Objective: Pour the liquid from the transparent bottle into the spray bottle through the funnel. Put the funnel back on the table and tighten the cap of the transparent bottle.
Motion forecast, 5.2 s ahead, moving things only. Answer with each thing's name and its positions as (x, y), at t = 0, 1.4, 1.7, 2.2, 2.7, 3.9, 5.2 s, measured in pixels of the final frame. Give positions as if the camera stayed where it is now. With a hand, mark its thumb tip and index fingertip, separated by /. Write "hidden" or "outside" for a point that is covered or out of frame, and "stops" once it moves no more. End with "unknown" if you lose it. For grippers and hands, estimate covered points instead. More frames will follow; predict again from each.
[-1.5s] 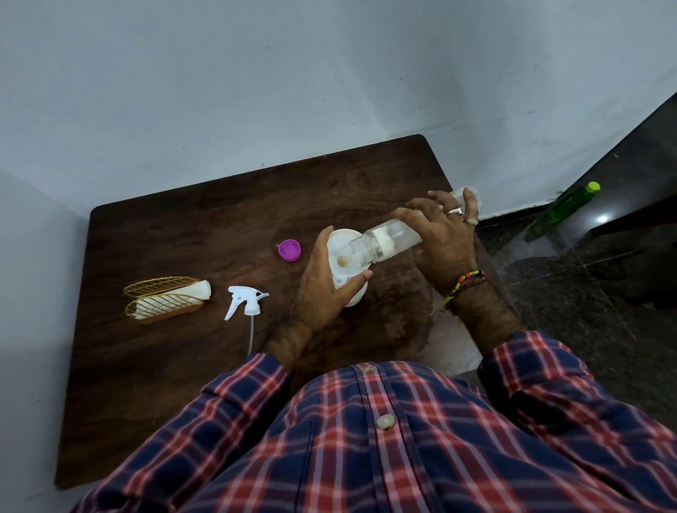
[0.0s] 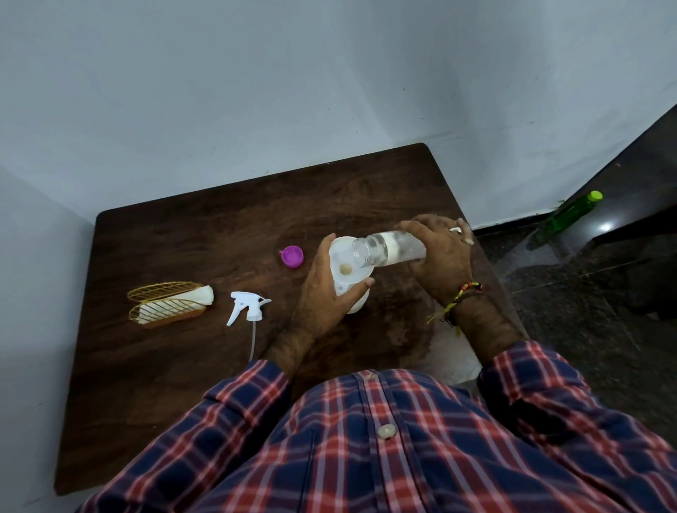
transparent bottle: (410, 244) (413, 228) (402, 228) (399, 216) stops
purple bottle cap: (292, 256) (292, 256) (291, 250) (329, 146) (373, 152) (381, 149) (374, 151)
left hand: (366, 280)/(331, 237) (303, 267)/(296, 242) (304, 258)/(293, 244) (349, 156)/(329, 142) (374, 161)/(358, 152) (368, 161)/(373, 134) (365, 156)/(333, 115)
right hand: (409, 258)/(400, 228) (392, 245)/(403, 224) (383, 247)/(395, 224) (376, 233)/(398, 212) (383, 232)/(413, 196) (381, 233)/(400, 197) (379, 228)/(399, 192)

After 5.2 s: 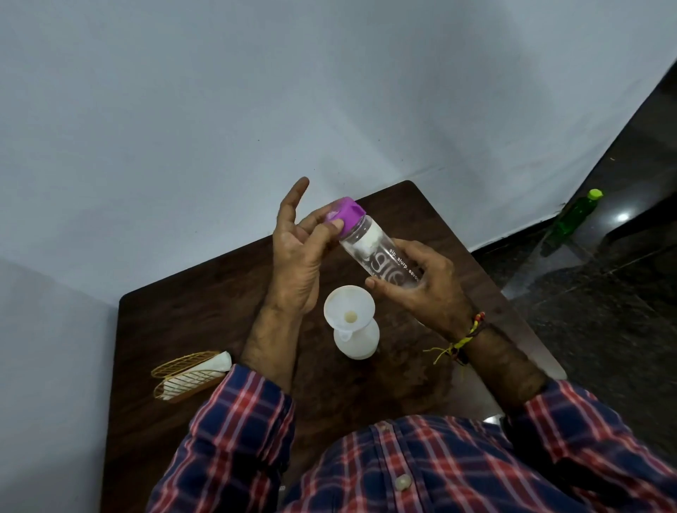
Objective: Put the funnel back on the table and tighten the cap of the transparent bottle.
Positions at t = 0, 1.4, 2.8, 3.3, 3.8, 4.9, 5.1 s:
transparent bottle: (387, 260) (374, 285) (350, 268) (218, 304) (170, 297) (160, 278) (160, 278)
purple bottle cap: (346, 216) (323, 227) (295, 217) (157, 261) (137, 268) (125, 255) (125, 255)
left hand: (342, 217)/(310, 186) (348, 218)/(323, 181) (290, 263)/(266, 251) (186, 380)/(140, 395) (238, 414)/(161, 425) (237, 432)/(159, 427) (238, 428)/(157, 428)
right hand: (368, 278)/(383, 240) (367, 297)/(356, 263) (326, 281)/(339, 241) (188, 315)/(219, 286) (152, 309)/(168, 291) (179, 310)/(199, 284) (208, 343)/(221, 318)

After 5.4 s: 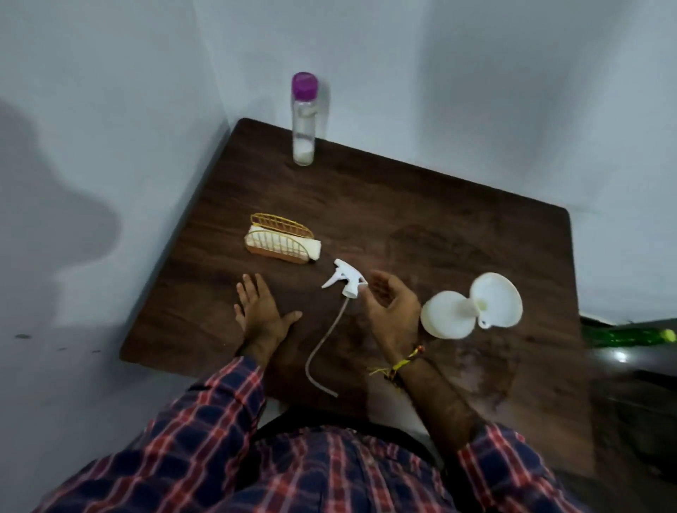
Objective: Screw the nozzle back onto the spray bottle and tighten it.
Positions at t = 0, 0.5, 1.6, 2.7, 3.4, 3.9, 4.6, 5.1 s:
white funnel: (495, 300) (495, 300) (497, 297) (485, 226) (379, 174) (365, 169) stops
left hand: (300, 316)/(252, 275) (303, 309)/(294, 296) (450, 338)/(437, 289) (398, 285)/(385, 243) (391, 288)/(371, 222) (391, 290)/(370, 222) (347, 261)/(338, 244) (291, 299)/(286, 283)
right hand: (360, 288)/(369, 272) (428, 331)/(438, 347) (510, 328)/(499, 323) (503, 233)/(506, 227) (388, 172)/(386, 177) (381, 170)/(384, 177) (369, 255)/(373, 257) (344, 275)/(373, 273)

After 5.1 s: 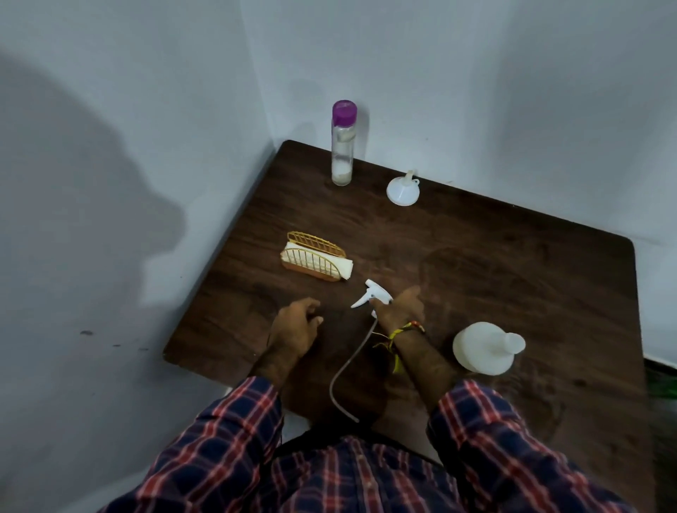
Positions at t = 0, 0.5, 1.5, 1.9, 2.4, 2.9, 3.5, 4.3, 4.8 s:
white spray nozzle with tube: (374, 294) (390, 280) outside outside outside (619, 323) (517, 320) (495, 328) (496, 328)
left hand: (319, 317)/(315, 300) (318, 328)/(316, 313) (515, 384)/(505, 326) (515, 364)/(504, 337) (510, 359)/(504, 329) (512, 361)/(527, 326) (517, 360)/(519, 344) (503, 359)/(495, 339) (503, 358)/(498, 340)
right hand: (372, 296)/(403, 296) (379, 284)/(388, 285) outside outside outside (646, 360)/(657, 342) (527, 345)/(539, 333) (510, 349)/(506, 335) (499, 352)/(507, 343)

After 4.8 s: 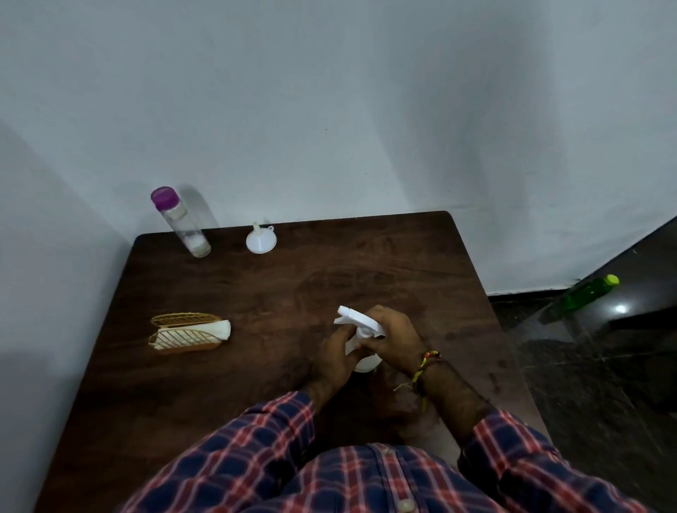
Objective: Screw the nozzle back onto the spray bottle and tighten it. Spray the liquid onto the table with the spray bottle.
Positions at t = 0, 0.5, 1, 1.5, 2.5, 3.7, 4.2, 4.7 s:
white spray nozzle with tube: (360, 322) (362, 322) (365, 321) (362, 321) (367, 317) (369, 307) (355, 317) (335, 325)
white spray bottle body: (366, 359) (366, 359) (366, 359) (366, 359) (366, 359) (375, 355) (383, 396) (356, 411)
left hand: (369, 344)/(364, 330) (369, 344)/(364, 331) (372, 344)/(367, 333) (370, 345)/(365, 331) (369, 339)/(366, 327) (359, 355)/(342, 330) (296, 394)/(267, 356) (282, 426)/(261, 363)
right hand: (357, 341)/(361, 330) (356, 342)/(368, 332) (358, 338)/(369, 330) (360, 339)/(360, 320) (359, 333)/(363, 324) (352, 306)/(353, 308) (338, 323)/(343, 323) (313, 326)/(329, 334)

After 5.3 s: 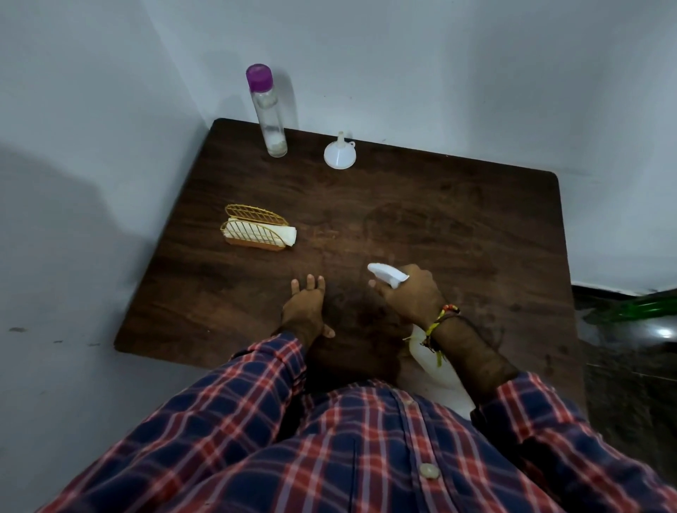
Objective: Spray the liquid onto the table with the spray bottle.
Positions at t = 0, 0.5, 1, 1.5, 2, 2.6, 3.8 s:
white spray nozzle with tube: (388, 275) (395, 313) (459, 257) (479, 284) (458, 325) (420, 291) (512, 300)
white spray bottle body: (435, 358) (455, 393) (478, 350) (502, 377) (514, 416) (468, 376) (504, 394)
left hand: (329, 338)/(318, 277) (330, 338)/(319, 278) (357, 339)/(345, 277) (352, 327)/(354, 288) (353, 334)/(350, 283) (342, 322)/(337, 277) (402, 308)/(392, 256)
right hand: (369, 279)/(384, 272) (388, 319)/(394, 308) (441, 258)/(462, 262) (455, 286)/(475, 285) (444, 330)/(463, 324) (403, 298)/(411, 284) (499, 306)/(520, 309)

